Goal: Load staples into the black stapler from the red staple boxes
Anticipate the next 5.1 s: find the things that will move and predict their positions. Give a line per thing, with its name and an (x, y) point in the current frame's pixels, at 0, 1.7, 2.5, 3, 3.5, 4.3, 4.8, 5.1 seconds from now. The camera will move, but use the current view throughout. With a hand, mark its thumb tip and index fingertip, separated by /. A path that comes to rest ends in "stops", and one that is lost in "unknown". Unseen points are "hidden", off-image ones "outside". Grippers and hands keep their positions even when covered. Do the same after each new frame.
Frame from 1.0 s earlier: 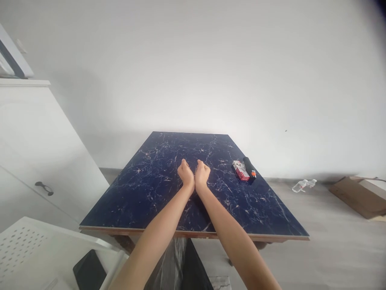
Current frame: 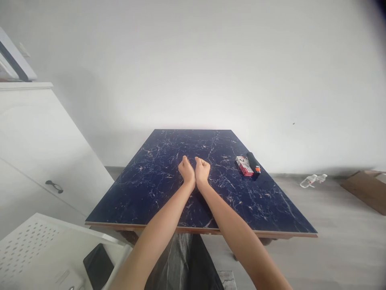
black stapler with orange button: (254, 164) (251, 160) (159, 160) (152, 162) (168, 164) (160, 164) (153, 162) (152, 164)
red and white staple box: (241, 160) (238, 161) (153, 161) (149, 162) (144, 163) stops
red and white staple box: (246, 167) hidden (153, 168) (146, 170) (139, 171) (139, 171) (136, 166) (135, 164)
red and white staple box: (248, 173) hidden (153, 175) (145, 176) (137, 176) (137, 176) hidden hidden
left hand: (184, 157)/(188, 166) (160, 157)/(162, 157) (141, 161)/(146, 160) (147, 161)/(147, 160) (158, 169)/(167, 165) (159, 166)/(158, 161) (151, 164)/(147, 160) (139, 167)/(138, 164)
right hand: (198, 159)/(202, 168) (244, 162)/(255, 159) (160, 166)/(164, 163) (166, 160)/(161, 161) (180, 157)/(174, 157) (167, 165)/(161, 161) (160, 173)/(155, 164) (166, 168)/(162, 164)

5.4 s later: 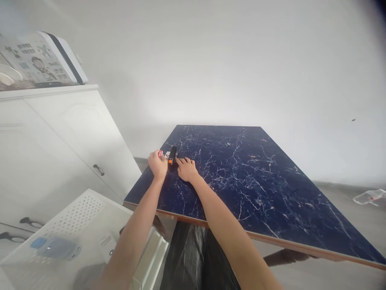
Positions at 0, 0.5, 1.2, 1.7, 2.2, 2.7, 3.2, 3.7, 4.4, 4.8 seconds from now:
black stapler with orange button: (173, 155) (172, 152) (168, 152) (168, 152) (168, 152) (167, 149) (179, 154) (207, 162) stops
red and white staple box: (168, 154) (165, 156) (161, 154) (161, 154) (161, 154) (160, 153) hidden hidden (204, 157) (208, 158)
red and white staple box: (160, 153) (166, 157) (174, 162) (174, 162) (174, 162) (178, 164) (181, 166) (196, 175) stops
silver strip of staples: hidden hidden hidden hidden hidden hidden hidden hidden (229, 173) (228, 164)
left hand: (163, 157)/(162, 152) (184, 164)/(182, 161) (197, 157)/(198, 151) (220, 170)/(221, 162) (220, 171)/(221, 165) (178, 151)/(175, 147) (183, 157)/(182, 152) (201, 158)/(203, 153) (204, 160)/(204, 156) (207, 166)/(208, 156)
right hand: (180, 167)/(176, 159) (194, 159)/(190, 155) (223, 157)/(221, 153) (224, 166)/(222, 163) (223, 166)/(221, 165) (225, 161)/(221, 160) (223, 161)/(219, 160) (214, 167)/(213, 161) (228, 179)/(227, 178) (229, 167)/(231, 166)

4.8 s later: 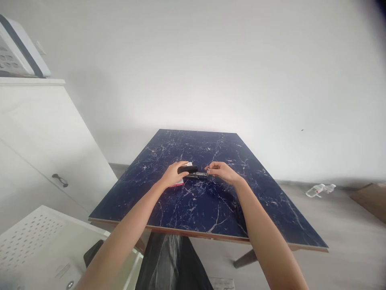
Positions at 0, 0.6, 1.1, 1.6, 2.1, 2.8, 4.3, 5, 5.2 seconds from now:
black stapler with orange button: (189, 171) (190, 171) (190, 171) (190, 171) (190, 171) (190, 171) (187, 172) (199, 174) (199, 174)
left hand: (188, 172)/(188, 162) (188, 172)/(189, 165) (189, 173)/(187, 161) (188, 173)/(187, 163) (189, 173)/(188, 164) (189, 173)/(188, 164) (181, 176)/(182, 163) (194, 175)/(195, 168) (181, 186)/(185, 175)
right hand: (207, 172)/(210, 172) (206, 169)/(205, 167) (203, 172)/(199, 171) (203, 176)/(198, 173) (202, 175)/(199, 173) (202, 175)/(200, 174) (198, 165)/(197, 164) (210, 160)/(207, 158) (207, 162)/(202, 163)

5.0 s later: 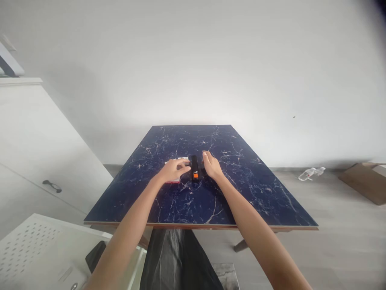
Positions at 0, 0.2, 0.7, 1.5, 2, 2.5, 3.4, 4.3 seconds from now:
red and white staple box: (174, 180) (175, 180) (186, 174) (188, 179) stops
red and white staple box: (168, 163) (168, 163) (168, 163) (173, 164) (175, 159) (187, 171) stops
left hand: (189, 170)/(190, 163) (177, 182)/(181, 170) (189, 182)/(191, 167) (177, 167)/(176, 160) (172, 158)/(177, 154) (189, 178)/(189, 165) (189, 183)/(191, 164) (184, 167)/(189, 165)
right hand: (205, 153)/(202, 152) (202, 156)/(197, 158) (199, 158)/(195, 160) (200, 158)/(195, 161) (199, 158)/(195, 161) (199, 158)/(196, 163) (194, 164)/(196, 160) (194, 164)/(195, 161)

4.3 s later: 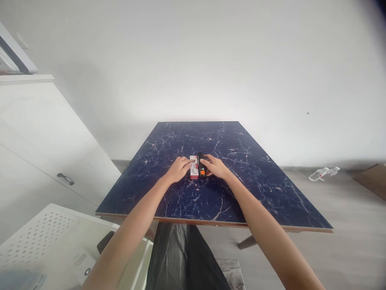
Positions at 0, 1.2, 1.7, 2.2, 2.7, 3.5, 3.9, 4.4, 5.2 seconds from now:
black stapler with orange button: (202, 165) (262, 157) (263, 159) (263, 159) (263, 159) (263, 159) (263, 159) (263, 159) (261, 153)
red and white staple box: (194, 160) (250, 151) (249, 152) stops
red and white staple box: (194, 177) (257, 164) (256, 165) (255, 167) (255, 167) (255, 167) (255, 167) (255, 167) (251, 165)
red and white staple box: (194, 169) (254, 158) (253, 159) stops
left hand: (190, 163)/(195, 161) (258, 171)/(251, 146) (221, 154)/(220, 145) (198, 163)/(197, 152) (199, 165)/(198, 159) (199, 163)/(199, 160) stops
right hand: (201, 160)/(201, 158) (260, 157)/(263, 155) (239, 147)/(238, 142) (202, 162)/(201, 155) (202, 163)/(201, 163) (202, 164)/(200, 163) (202, 164)/(200, 162) (202, 164)/(200, 162) (258, 154)/(268, 151)

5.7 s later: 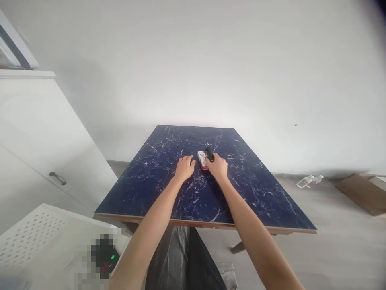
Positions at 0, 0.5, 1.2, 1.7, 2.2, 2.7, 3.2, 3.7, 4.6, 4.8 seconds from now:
black stapler with orange button: (210, 155) (165, 155) (157, 157) (157, 157) (170, 154) (181, 158) (179, 155) (160, 155) stops
red and white staple box: (201, 155) (161, 154) hidden hidden (151, 157) (151, 157) (151, 157) hidden hidden hidden
red and white staple box: (204, 168) hidden hidden hidden (146, 170) (146, 170) (146, 170) hidden hidden hidden
red and white staple box: (203, 162) hidden hidden hidden (147, 164) (147, 164) (147, 164) hidden hidden hidden
left hand: (193, 160)/(192, 156) (158, 153)/(161, 154) (151, 151)/(152, 156) (151, 152)/(152, 156) (167, 159)/(169, 152) (182, 163)/(186, 161) (176, 160)/(182, 157) (160, 159)/(158, 151) (158, 158)/(155, 151) (161, 157)/(159, 152)
right hand: (208, 159)/(211, 156) (163, 160)/(166, 157) (164, 168)/(158, 161) (163, 169)/(158, 162) (177, 155)/(178, 151) (189, 155)/(187, 154) (188, 154)/(187, 153) (177, 156)/(175, 155) (176, 156)/(174, 146) (177, 159)/(175, 145)

